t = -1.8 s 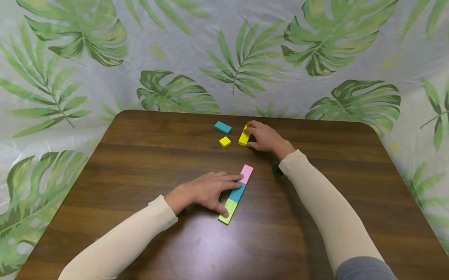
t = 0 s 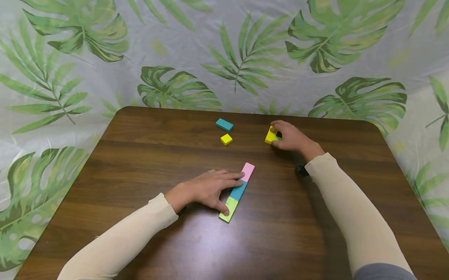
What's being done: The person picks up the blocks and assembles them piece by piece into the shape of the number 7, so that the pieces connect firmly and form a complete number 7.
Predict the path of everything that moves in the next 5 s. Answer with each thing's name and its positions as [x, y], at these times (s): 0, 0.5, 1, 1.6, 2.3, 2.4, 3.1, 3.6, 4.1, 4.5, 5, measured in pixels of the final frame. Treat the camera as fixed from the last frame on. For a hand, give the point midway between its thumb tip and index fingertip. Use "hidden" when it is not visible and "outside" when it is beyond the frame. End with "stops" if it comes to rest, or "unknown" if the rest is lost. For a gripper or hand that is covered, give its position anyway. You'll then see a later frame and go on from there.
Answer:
long yellow block: [272, 134] [278, 133] [277, 133] [268, 136] [262, 142] [262, 142] [254, 151] [253, 153] stops
right hand: [274, 137] [280, 137] [280, 138] [271, 139] [266, 145] [265, 146] [258, 155] [256, 158] stops

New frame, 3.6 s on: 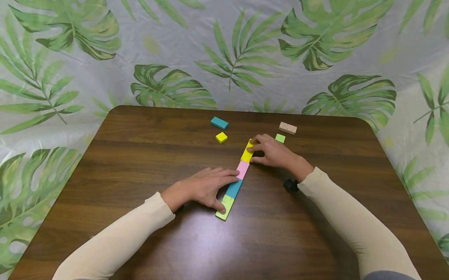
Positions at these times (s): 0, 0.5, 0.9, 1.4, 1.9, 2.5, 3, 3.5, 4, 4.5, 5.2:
right hand: [252, 155] [251, 155] [250, 156] [250, 156] [250, 158] [254, 153] [272, 134] [286, 131] [283, 140] [280, 139] [278, 139]

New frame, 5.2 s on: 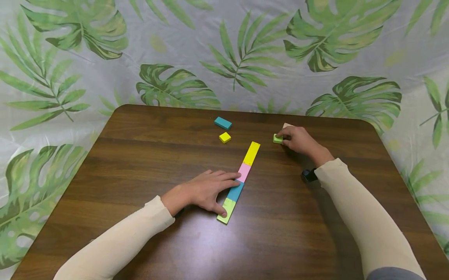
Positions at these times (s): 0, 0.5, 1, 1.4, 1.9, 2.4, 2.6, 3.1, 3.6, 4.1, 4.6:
small light green square block: [278, 138] [271, 137] [266, 136] [264, 136] [260, 137] [259, 138] stops
right hand: [282, 139] [275, 137] [270, 137] [268, 136] [266, 138] [263, 138] stops

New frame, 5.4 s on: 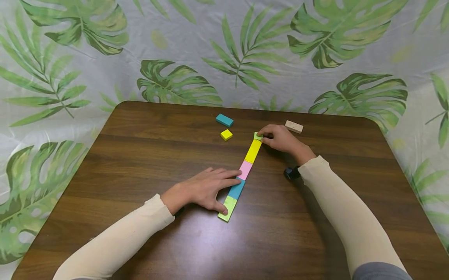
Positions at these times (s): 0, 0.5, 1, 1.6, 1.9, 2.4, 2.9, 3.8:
plain wooden block: [294, 127] [294, 127] [294, 127] [294, 126] [293, 127] [293, 127] [288, 124] [268, 123]

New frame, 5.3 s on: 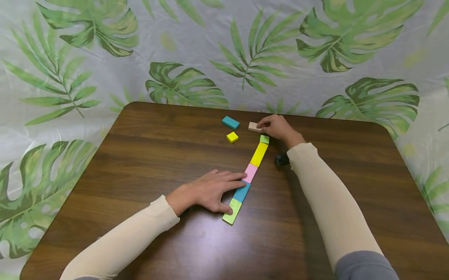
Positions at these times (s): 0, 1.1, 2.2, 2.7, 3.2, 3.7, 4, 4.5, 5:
plain wooden block: [257, 128] [249, 134] stops
right hand: [262, 129] [254, 133] [256, 135] [256, 135] [261, 134] [260, 136] [260, 138] [258, 138] [256, 137]

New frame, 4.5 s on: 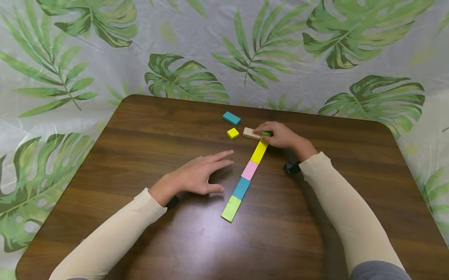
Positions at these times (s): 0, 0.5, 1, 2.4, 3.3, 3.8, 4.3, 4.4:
left hand: [232, 175] [231, 175] [229, 175] [228, 169] [200, 132] [207, 127] [224, 122] [228, 125]

